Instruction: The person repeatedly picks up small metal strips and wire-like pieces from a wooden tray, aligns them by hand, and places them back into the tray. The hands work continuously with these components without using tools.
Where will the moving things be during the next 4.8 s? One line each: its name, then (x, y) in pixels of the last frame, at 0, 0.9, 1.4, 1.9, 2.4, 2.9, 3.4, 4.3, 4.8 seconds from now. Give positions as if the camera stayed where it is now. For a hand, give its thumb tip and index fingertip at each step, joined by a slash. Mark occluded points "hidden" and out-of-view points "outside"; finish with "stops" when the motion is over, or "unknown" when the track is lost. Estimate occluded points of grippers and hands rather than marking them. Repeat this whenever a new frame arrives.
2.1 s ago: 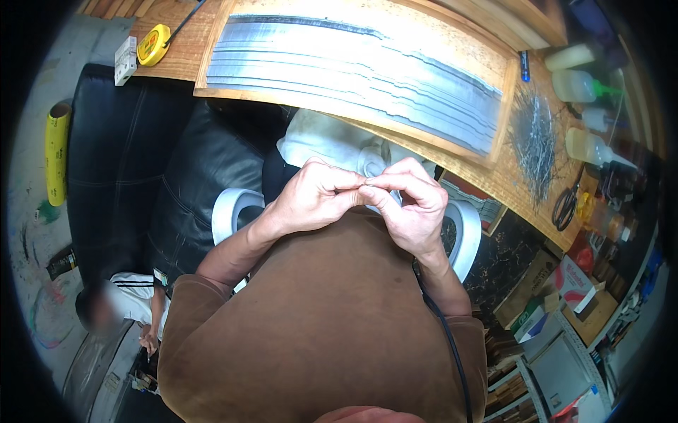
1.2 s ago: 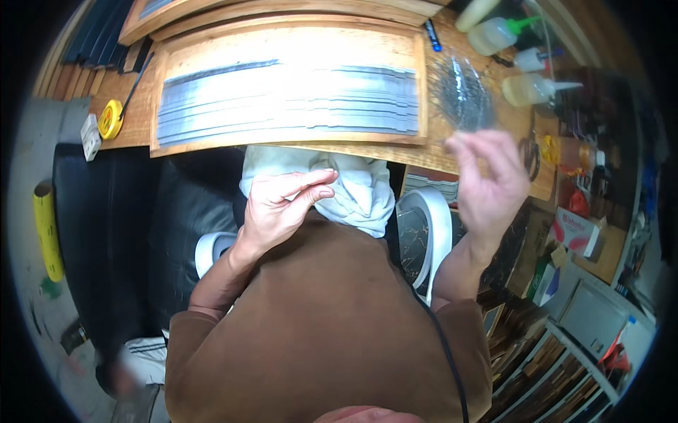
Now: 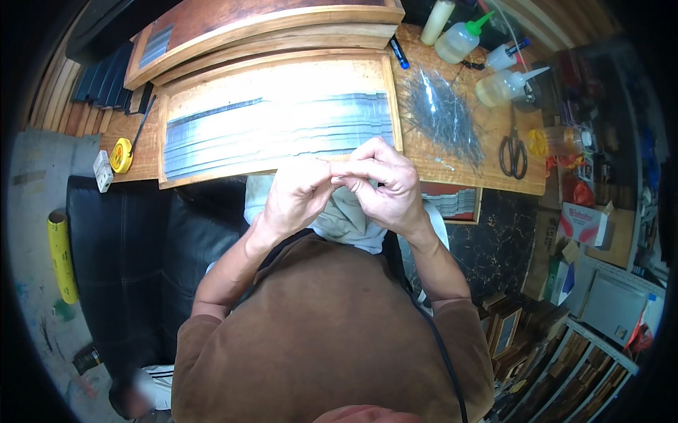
stack of thin metal strips: (335, 179) (329, 189) (309, 223) (303, 227) (303, 225) (305, 225) (311, 223) (315, 214) (367, 226)
left hand: (343, 178)/(356, 172) (333, 208)/(337, 210) (312, 227)/(313, 225) (317, 233)/(320, 225) (317, 234)/(318, 229) (320, 233)/(322, 229) (321, 233)/(325, 228) (316, 222)/(320, 211) (398, 159)/(395, 135)
right hand: (340, 178)/(334, 169) (325, 192)/(321, 194) (302, 230)/(298, 218) (306, 229)/(302, 222) (305, 230)/(302, 220) (308, 230)/(306, 221) (314, 226)/(311, 219) (318, 213)/(318, 209) (362, 218)/(364, 212)

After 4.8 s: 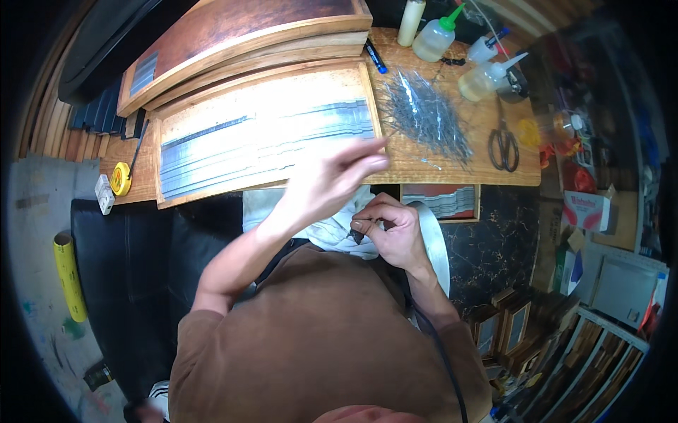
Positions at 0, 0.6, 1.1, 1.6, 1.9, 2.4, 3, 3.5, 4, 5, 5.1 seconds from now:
stack of thin metal strips: (358, 233) (320, 219) (321, 220) (301, 226) (288, 227) (289, 237) (309, 224) (296, 232) (293, 240) stops
left hand: (381, 164)/(377, 140) (335, 231)/(341, 226) (325, 209)/(329, 213) (312, 232)/(315, 226) (297, 230)/(299, 220) (301, 242)/(300, 233) (312, 210)/(319, 213) (305, 237)/(301, 245) (299, 244)/(302, 246) (303, 251)/(305, 242) (304, 244)/(304, 242)
right hand: (352, 225)/(354, 219) (323, 215)/(322, 212) (319, 195)/(316, 206) (302, 225)/(301, 221) (287, 234)/(279, 216) (289, 243)/(285, 236) (311, 197)/(305, 199) (295, 238)/(291, 227) (293, 244)/(291, 235) stops

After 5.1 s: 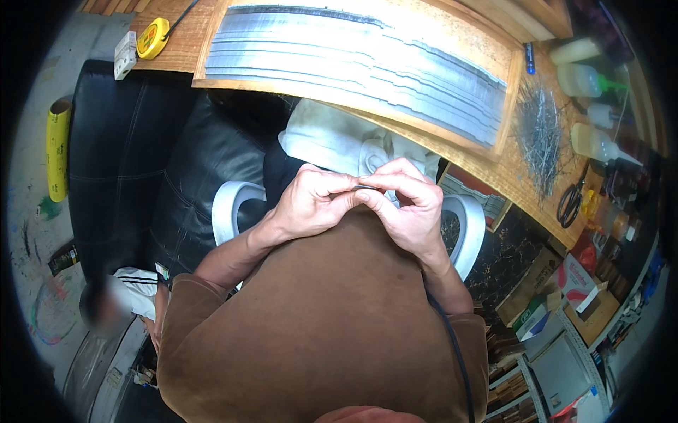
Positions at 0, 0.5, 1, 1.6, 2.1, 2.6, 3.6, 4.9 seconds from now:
stack of thin metal strips: (362, 187) (361, 188) (361, 188) (348, 188) (342, 176) (339, 171) (338, 171) (379, 187)
left hand: (366, 196)/(365, 193) (365, 199)/(373, 185) (368, 200)/(373, 188) (350, 187)/(360, 177) (348, 180)/(353, 171) (346, 178)/(351, 168) (351, 182)/(350, 180) (387, 206)/(394, 194)
right hand: (358, 196)/(361, 180) (358, 198)/(364, 184) (359, 198)/(365, 185) (352, 195)/(346, 181) (343, 185)/(341, 171) (339, 179)/(338, 166) (341, 174)/(346, 167) (376, 202)/(403, 193)

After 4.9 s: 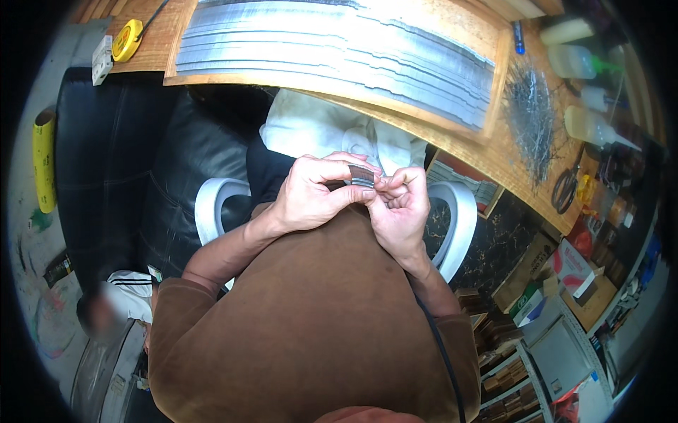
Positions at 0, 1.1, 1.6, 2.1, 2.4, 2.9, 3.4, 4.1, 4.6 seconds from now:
stack of thin metal strips: (361, 176) (367, 186) (367, 185) (369, 184) (370, 187) (369, 186) (361, 152) (486, 127) (523, 137)
small bunch of thin metal strips: hidden hidden hidden hidden hidden (390, 194) (525, 151) (512, 152) (520, 160)
left hand: (370, 195)/(377, 182) (371, 200)/(379, 186) (371, 200)/(379, 185) (374, 200)/(378, 186) (370, 204)/(374, 194) (369, 205)/(377, 194) (369, 176)/(372, 167) (475, 157)/(479, 141) (510, 157)/(510, 148)
right hand: (359, 191)/(387, 181) (379, 186)/(387, 181) (380, 185)/(388, 183) (385, 182)/(395, 180) (387, 186)/(394, 184) (392, 186)/(397, 186) (548, 132)/(543, 137) (537, 128)/(534, 135) (538, 146)/(535, 148)

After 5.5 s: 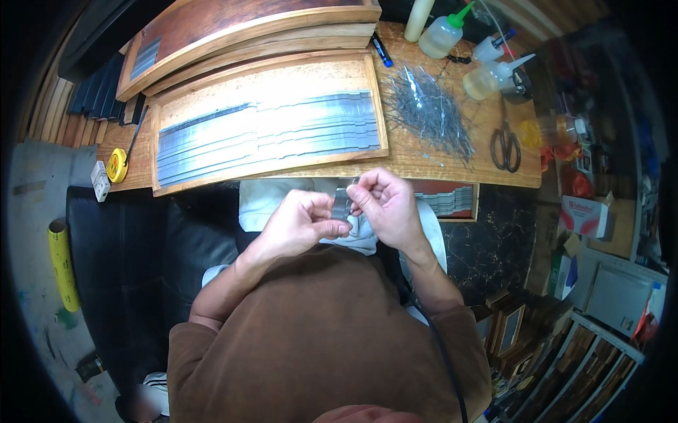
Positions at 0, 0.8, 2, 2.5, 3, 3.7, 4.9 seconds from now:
stack of thin metal strips: (340, 206) (327, 209) (319, 224) stops
left hand: (346, 226)/(346, 222) (331, 223)/(333, 217) (327, 238)/(330, 226) (329, 240)/(329, 227) (328, 237)/(331, 222) stops
right hand: (349, 190)/(353, 189) (325, 196)/(323, 199) (328, 225)/(326, 214) stops

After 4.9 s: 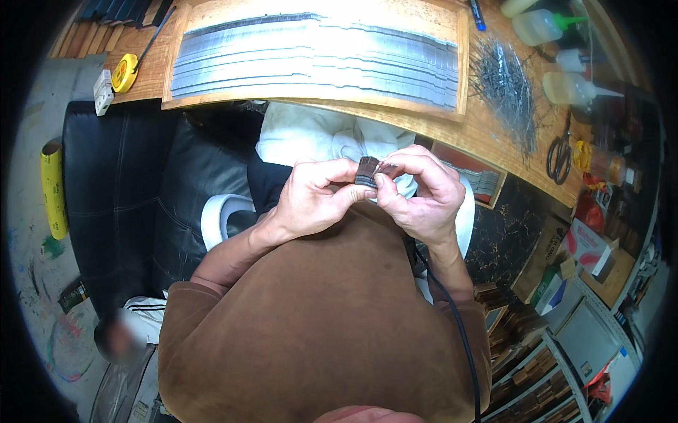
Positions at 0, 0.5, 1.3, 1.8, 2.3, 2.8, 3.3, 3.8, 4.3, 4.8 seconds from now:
stack of thin metal strips: (367, 172) (365, 174) (363, 171) (360, 161) (363, 160) (367, 163) (366, 166) (366, 165) (359, 154) (370, 158)
left hand: (370, 191)/(375, 174) (369, 190)/(376, 175) (371, 190)/(374, 174) (368, 185)/(372, 169) (367, 183)/(371, 172) (369, 188)/(378, 174) (369, 188)/(379, 173) (370, 188)/(377, 175) (367, 177)/(372, 164) (373, 183)/(376, 178)
right hand: (378, 176)/(384, 166) (379, 176)/(384, 170) (379, 174)/(383, 169) (380, 166)/(386, 164) (379, 163)/(380, 157) (380, 167)/(381, 163) (380, 170)/(384, 166) (382, 166)/(384, 165) (407, 155)/(409, 154) (402, 154)/(401, 155)

